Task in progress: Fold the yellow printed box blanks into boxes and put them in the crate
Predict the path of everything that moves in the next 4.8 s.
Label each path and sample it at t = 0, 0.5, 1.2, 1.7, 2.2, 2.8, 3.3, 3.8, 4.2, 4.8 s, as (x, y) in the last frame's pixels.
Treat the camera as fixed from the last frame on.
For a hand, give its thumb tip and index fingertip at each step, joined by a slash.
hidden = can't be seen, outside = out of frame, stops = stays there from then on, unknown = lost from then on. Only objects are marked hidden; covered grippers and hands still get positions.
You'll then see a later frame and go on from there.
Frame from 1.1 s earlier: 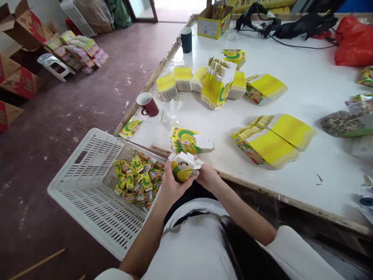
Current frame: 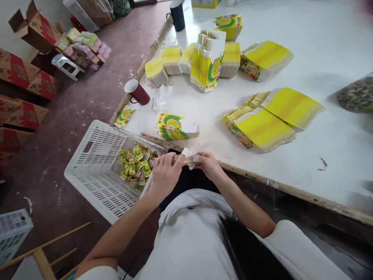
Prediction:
yellow printed box blank: (186, 159) (191, 160) (188, 182) (186, 185) (179, 179) (166, 171) (168, 162) (170, 162) (170, 161) (113, 171)
left hand: (177, 162)/(183, 155) (194, 167)/(184, 149) (188, 194)/(179, 186) (187, 199)/(180, 182) (180, 191)/(172, 174) (163, 182)/(156, 165) (156, 165)/(154, 160) (160, 166)/(159, 160) (161, 167)/(163, 162) (129, 171)/(115, 172)
right hand: (191, 160)/(194, 159) (204, 164)/(203, 163) (182, 193)/(180, 183) (180, 195)/(175, 174) (184, 179)/(177, 162) (169, 175)/(162, 173) (171, 166)/(168, 160) (174, 166)/(169, 157) (169, 161)/(167, 145) (177, 127)/(181, 121)

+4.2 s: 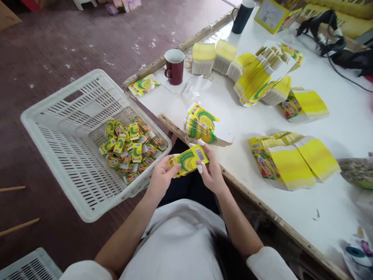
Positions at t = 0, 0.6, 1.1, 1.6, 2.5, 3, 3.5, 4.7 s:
yellow printed box blank: (188, 160) (111, 143) hidden hidden hidden hidden hidden hidden
yellow printed box blank: (204, 121) (204, 120) (198, 127) (203, 128) (170, 152) (166, 159) (179, 180) (187, 170)
left hand: (184, 164)/(180, 157) (131, 151)/(112, 145) (159, 152)/(155, 149) (167, 156)/(164, 152) (161, 160)/(175, 148) (148, 159)/(170, 155) unknown
right hand: (196, 162)/(199, 142) (210, 127)/(216, 123) (203, 138)/(198, 120) (214, 137)/(217, 134) (191, 164)/(192, 159) (173, 176)/(181, 168) (197, 171)/(188, 178) (197, 156)/(189, 162)

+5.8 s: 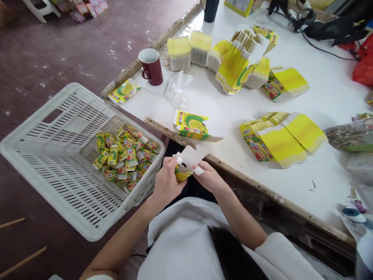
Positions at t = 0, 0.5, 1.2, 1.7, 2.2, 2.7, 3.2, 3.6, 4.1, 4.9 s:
yellow printed box blank: (185, 165) (185, 165) (179, 164) (184, 163) (140, 152) hidden hidden hidden hidden hidden
yellow printed box blank: (193, 123) (193, 123) (193, 123) (193, 123) (193, 123) (194, 122) (154, 162) (170, 162) (177, 166) (181, 165)
left hand: (184, 173)/(180, 160) (182, 170)/(176, 153) (179, 172)/(172, 156) (184, 172)/(177, 155) (154, 165)/(129, 151) (173, 165)/(163, 151) (145, 165)/(169, 161) (164, 160)/(170, 159) (187, 182)/(176, 156) (192, 176)/(172, 155)
right hand: (193, 164)/(180, 160) (188, 166)/(180, 150) (188, 167)/(184, 163) (190, 171)/(189, 146) (195, 144)/(197, 134) (204, 133)/(206, 128) (168, 181)/(178, 167) (181, 168)/(184, 167) (190, 167)/(181, 171) (192, 160)/(184, 162)

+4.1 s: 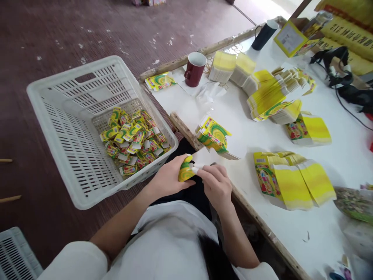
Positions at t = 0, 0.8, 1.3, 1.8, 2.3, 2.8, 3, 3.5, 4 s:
yellow printed box blank: (189, 167) (194, 168) (198, 173) (191, 169) (191, 170) (191, 168) (190, 168) (196, 171) (151, 139)
left hand: (191, 185)/(189, 157) (200, 182)/(190, 155) (195, 184)/(196, 165) (185, 175)/(188, 160) (188, 176)/(189, 159) (190, 174)/(189, 159) (193, 175)/(189, 160) (197, 182)/(192, 163) (164, 155)/(139, 135)
right hand: (202, 172)/(193, 173) (207, 167)/(195, 165) (198, 170)/(196, 153) (197, 173)/(199, 154) (198, 179)/(193, 171) (194, 177)/(202, 154) (195, 175)/(197, 152) (199, 175)/(204, 157) (216, 145)/(224, 139)

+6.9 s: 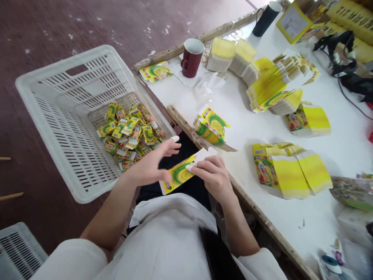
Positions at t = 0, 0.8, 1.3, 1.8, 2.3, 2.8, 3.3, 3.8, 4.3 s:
yellow printed box blank: (182, 172) (192, 160) (192, 156) (198, 165) (194, 162) (191, 160) (188, 160) (189, 157) (122, 127)
left hand: (179, 177)/(182, 143) (191, 172)/(191, 148) (194, 168)/(188, 146) (193, 179)/(197, 159) (190, 171)/(192, 155) (192, 170)/(192, 148) (185, 158)/(178, 146) (188, 155)/(181, 149) (126, 136)/(94, 127)
right hand: (199, 168)/(188, 171) (211, 155)/(207, 156) (215, 161)/(194, 152) (200, 171)/(190, 149) (195, 166)/(204, 143) (194, 167)/(191, 151) (194, 168)/(193, 162) (197, 163)/(199, 147) (225, 134)/(228, 131)

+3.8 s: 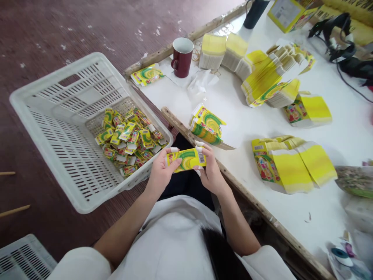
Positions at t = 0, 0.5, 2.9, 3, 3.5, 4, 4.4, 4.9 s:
yellow printed box blank: (186, 159) (115, 134) hidden hidden hidden hidden hidden hidden
yellow printed box blank: (209, 123) (210, 121) (166, 157) (170, 156) (172, 157) (183, 170) (178, 163) (185, 173)
left hand: (185, 158)/(178, 151) (120, 143)/(86, 137) unknown
right hand: (194, 165)/(196, 149) (222, 133)/(224, 129) (168, 175)/(176, 163) (172, 173)/(178, 162) (189, 167)/(181, 166) (185, 172)/(177, 172) (190, 174)/(188, 164) (197, 162)/(180, 168)

